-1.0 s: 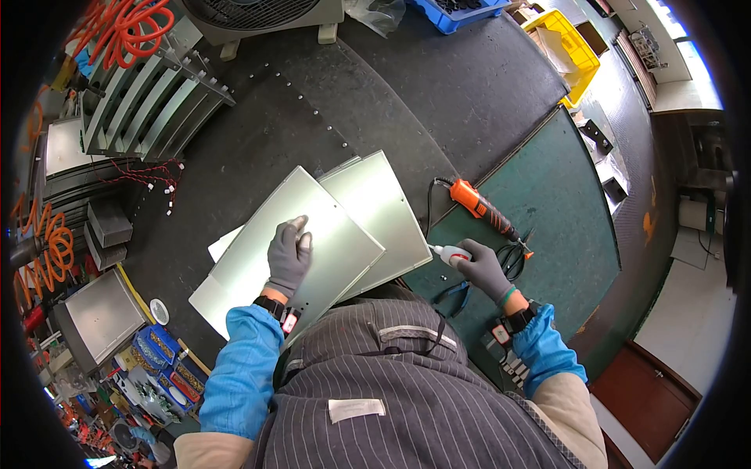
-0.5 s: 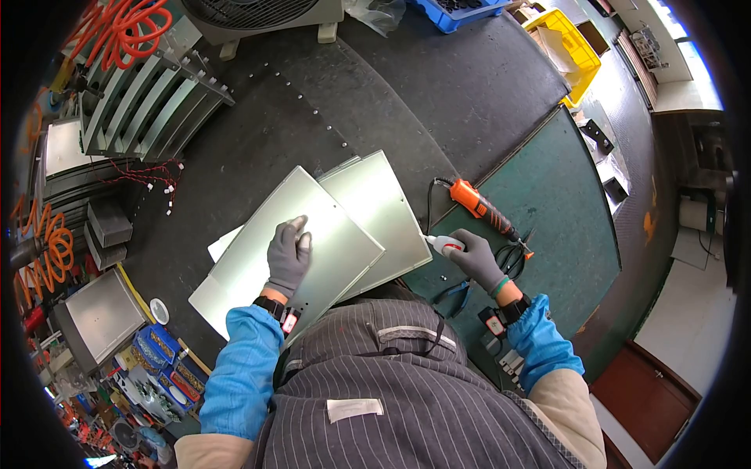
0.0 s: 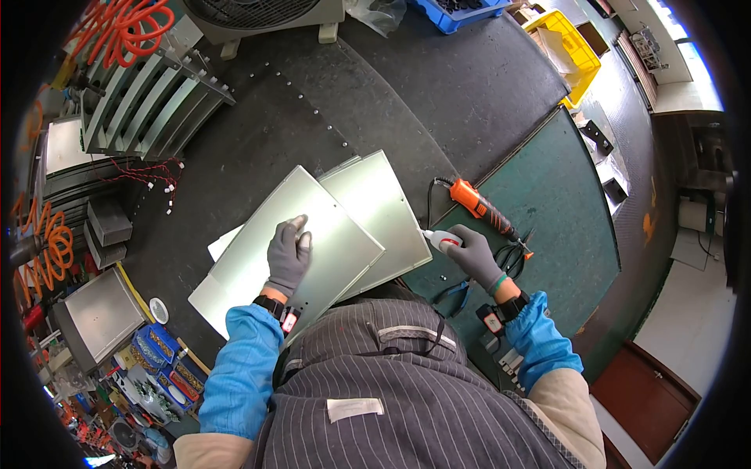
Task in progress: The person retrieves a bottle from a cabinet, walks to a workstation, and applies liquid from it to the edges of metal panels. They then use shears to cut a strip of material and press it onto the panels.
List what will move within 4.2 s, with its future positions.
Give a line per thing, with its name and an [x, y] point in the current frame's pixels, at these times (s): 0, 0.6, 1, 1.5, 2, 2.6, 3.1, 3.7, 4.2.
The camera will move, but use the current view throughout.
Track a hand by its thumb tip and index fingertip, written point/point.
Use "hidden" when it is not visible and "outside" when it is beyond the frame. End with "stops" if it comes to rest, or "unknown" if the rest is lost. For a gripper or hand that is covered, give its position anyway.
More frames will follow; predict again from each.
small white glue bottle with red label: [445, 240] [451, 195] [407, 129] stops
bent silver metal panel: [287, 258] [287, 258] [280, 270] [263, 288] [119, 377] [89, 333] [90, 324] stops
left hand: [307, 234]/[303, 220] [289, 244]/[281, 228] [214, 337]/[199, 335] [214, 344]/[222, 335] [100, 404]/[103, 399] [68, 343]/[68, 343] [67, 329]/[68, 329] [68, 334]/[65, 331] [75, 340]/[70, 338]
right hand: [445, 246]/[447, 238] [451, 206]/[446, 193] [406, 135]/[410, 123] [462, 140]/[461, 125] [356, 224]/[353, 208] [301, 337]/[306, 324] [297, 342]/[301, 330] [298, 342]/[298, 333] [319, 327]/[316, 320]

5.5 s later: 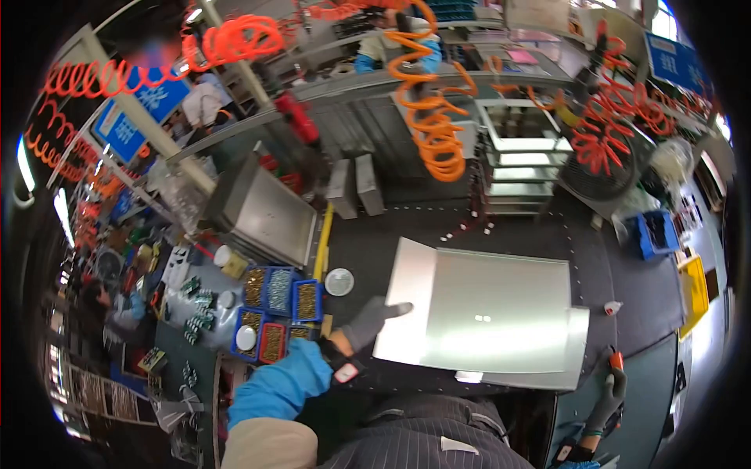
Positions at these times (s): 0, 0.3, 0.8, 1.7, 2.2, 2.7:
bent silver metal panel: [479, 310] [315, 260] [271, 216] stops
left hand: [408, 308]/[412, 307] [253, 254]/[258, 253] [236, 193]/[231, 192] [251, 181]/[248, 182] [248, 183]/[244, 181] [239, 186]/[235, 179]
right hand: [612, 377]/[612, 371] [574, 347]/[574, 340] [547, 368]/[548, 362] [535, 371]/[536, 365] [538, 376]/[538, 371] [531, 375]/[531, 370]

